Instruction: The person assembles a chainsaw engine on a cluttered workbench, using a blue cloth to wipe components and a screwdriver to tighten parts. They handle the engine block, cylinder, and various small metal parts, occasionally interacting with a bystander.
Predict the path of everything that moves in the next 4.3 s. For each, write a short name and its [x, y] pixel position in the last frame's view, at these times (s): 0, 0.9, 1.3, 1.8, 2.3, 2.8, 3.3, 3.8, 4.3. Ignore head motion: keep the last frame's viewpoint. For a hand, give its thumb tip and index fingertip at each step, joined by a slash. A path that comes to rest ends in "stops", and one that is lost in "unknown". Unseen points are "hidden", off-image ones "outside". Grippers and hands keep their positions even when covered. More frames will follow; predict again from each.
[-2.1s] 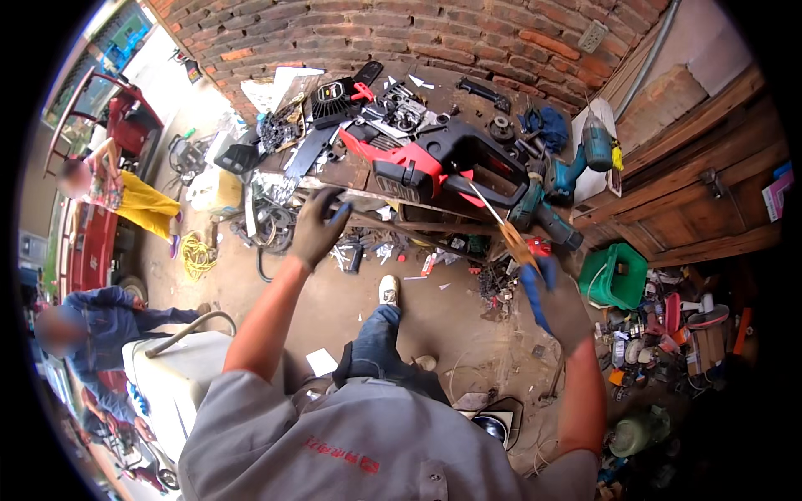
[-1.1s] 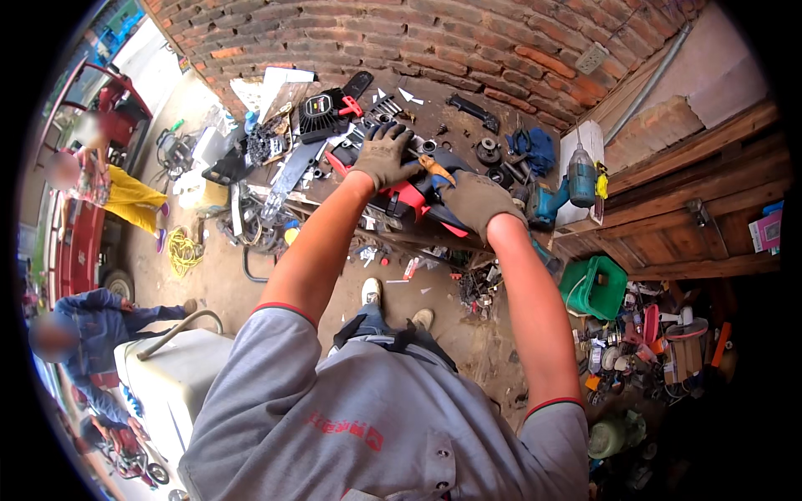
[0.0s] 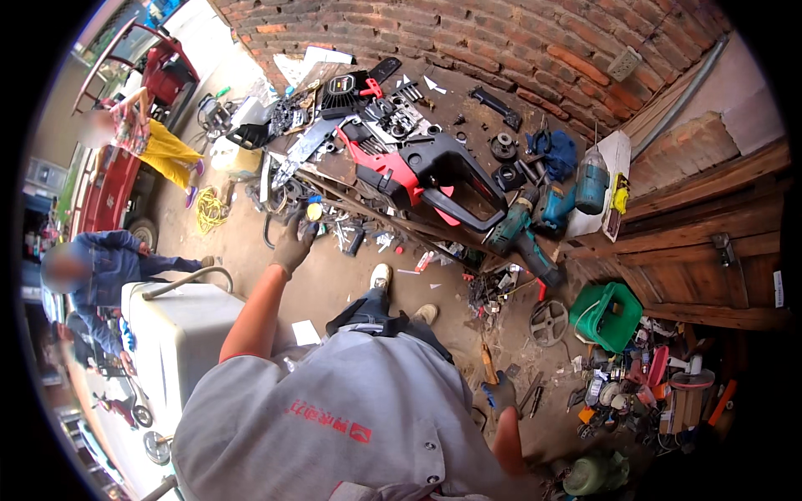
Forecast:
left hand: [313, 228]/[302, 210] [311, 181]/[315, 166] [291, 197]/[287, 182] [309, 208]/[297, 196] [310, 223]/[298, 214] [320, 230]/[308, 222] [178, 273]/[169, 270] [161, 280]/[160, 284] [161, 283]/[161, 286]
right hand: [483, 384]/[488, 379] [516, 210]/[524, 197] [500, 197]/[493, 194] [517, 187]/[511, 187] [511, 174]/[509, 173] [518, 152]/[515, 154] [540, 134]/[531, 129] [556, 112]/[556, 112] [558, 108]/[560, 105]

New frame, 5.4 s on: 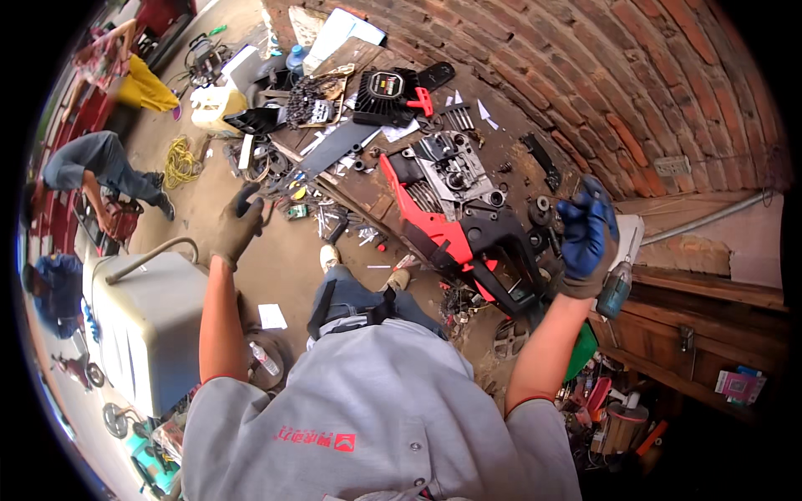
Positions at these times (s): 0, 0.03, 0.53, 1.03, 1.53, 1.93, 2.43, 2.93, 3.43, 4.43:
left hand: [257, 204]/[256, 188] [271, 198]/[271, 179] [421, 185]/[424, 159] [447, 156]/[454, 131] [488, 196]/[474, 167] [452, 169]/[453, 153] [451, 196]/[457, 152] [471, 192]/[470, 168] stops
right hand: [602, 205]/[592, 184] [594, 200]/[583, 180] [506, 156]/[496, 149] [501, 158]/[493, 151] [497, 160]/[495, 156] [480, 174]/[476, 169] [498, 190]/[498, 180] [501, 194]/[496, 180] [501, 188]/[492, 175] [506, 185]/[511, 176]

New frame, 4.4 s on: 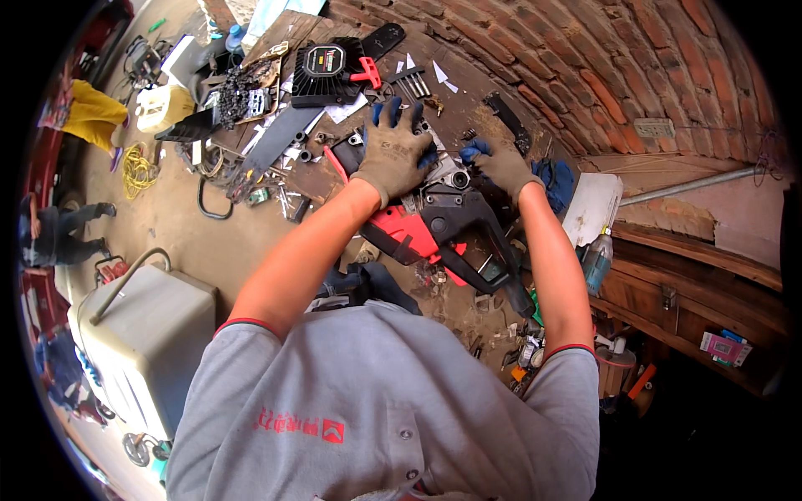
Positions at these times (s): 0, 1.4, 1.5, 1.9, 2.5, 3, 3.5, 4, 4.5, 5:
red and black chainsaw body: [426, 213] [413, 204] [414, 204] [423, 203] [424, 210] [423, 201] [428, 194] [416, 210] stops
left hand: [429, 160]/[425, 141] [359, 171]/[350, 145] [366, 172]/[358, 145] [378, 171]/[369, 140] [410, 164]/[419, 128] [432, 153]/[437, 134] [440, 151]/[436, 137] [428, 151]/[427, 135] [430, 151]/[428, 132] [385, 141]/[376, 120]
right hand: [469, 153]/[475, 141] [430, 151]/[433, 138] [431, 151]/[438, 137] [470, 153]/[473, 134] [464, 157]/[463, 144] [451, 134]/[435, 133] [445, 129]/[440, 124] [433, 145]/[435, 124] [460, 121]/[443, 119] [439, 125]/[433, 111]

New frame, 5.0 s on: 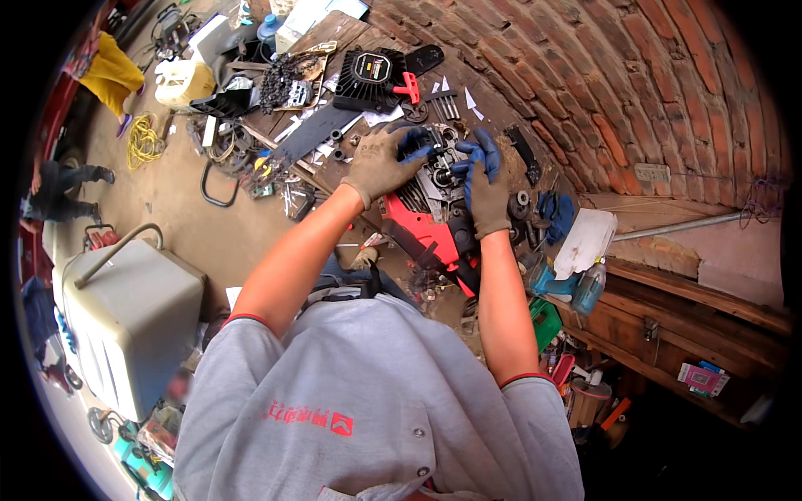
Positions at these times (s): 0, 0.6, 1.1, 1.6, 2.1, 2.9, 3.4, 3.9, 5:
left hand: [422, 155]/[415, 134] [426, 163]/[421, 139] [424, 163]/[422, 139] [423, 163]/[421, 139] [457, 181]/[462, 151] [463, 179]/[457, 153] [458, 176]/[457, 150] [472, 171]/[470, 144] [492, 171]/[489, 166]
right hand: [475, 149]/[470, 136] [477, 150]/[472, 136] [488, 141]/[473, 136] [489, 146]/[476, 137] [485, 149]/[477, 138] [482, 147]/[469, 141] [486, 145]/[474, 139] [507, 151]/[500, 138] [572, 272]/[571, 256]

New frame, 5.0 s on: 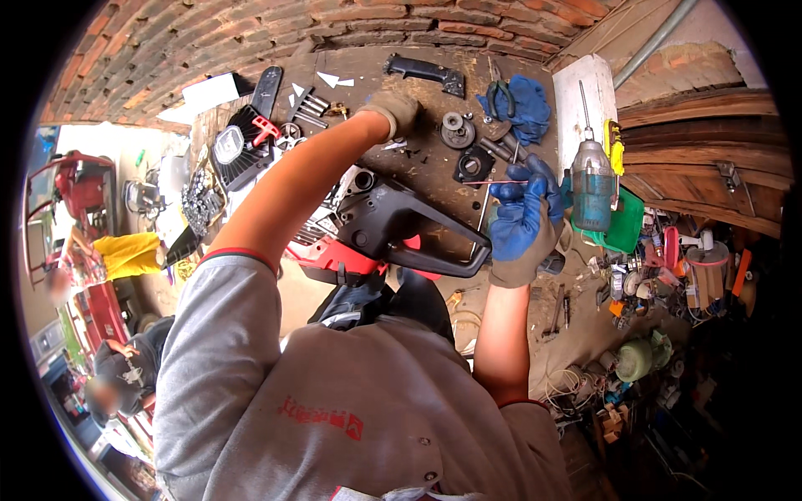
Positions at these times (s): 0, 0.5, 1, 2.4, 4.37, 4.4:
thin metal pick: [486, 183] [420, 161] [286, 172] hidden hidden hidden
left hand: [409, 117]/[408, 113] [284, 120]/[283, 108] [300, 211]/[298, 180] [286, 197]/[290, 180] [313, 207]/[290, 206] [316, 208]/[289, 206]
right hand: [543, 181]/[533, 158] [470, 146]/[457, 124] [299, 145]/[288, 136] [327, 184]/[328, 173] stops

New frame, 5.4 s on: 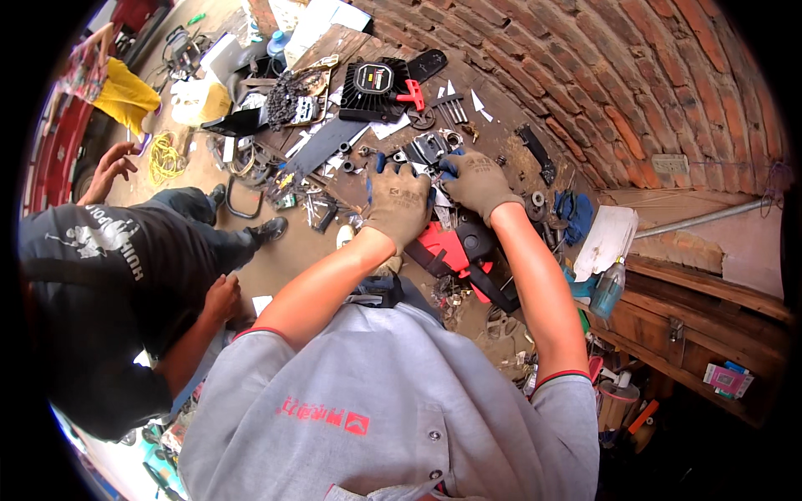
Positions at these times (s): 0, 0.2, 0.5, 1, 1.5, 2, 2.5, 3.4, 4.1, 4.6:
left hand: [430, 197]/[418, 189] [426, 192]/[413, 185] [426, 190]/[413, 185] [430, 175]/[427, 161] [444, 164]/[451, 148] [442, 165]/[449, 152] [440, 168]/[449, 155] [419, 163]/[414, 146] [416, 167]/[414, 150] [422, 173]/[422, 148]
right hand: [450, 182]/[445, 167] [451, 169]/[445, 161] [448, 177]/[440, 166] [463, 162]/[460, 147] [470, 152]/[474, 143] [463, 157]/[469, 148] [465, 140]/[452, 141] [459, 138]/[446, 143] [469, 132]/[454, 132] [473, 131]/[455, 133]

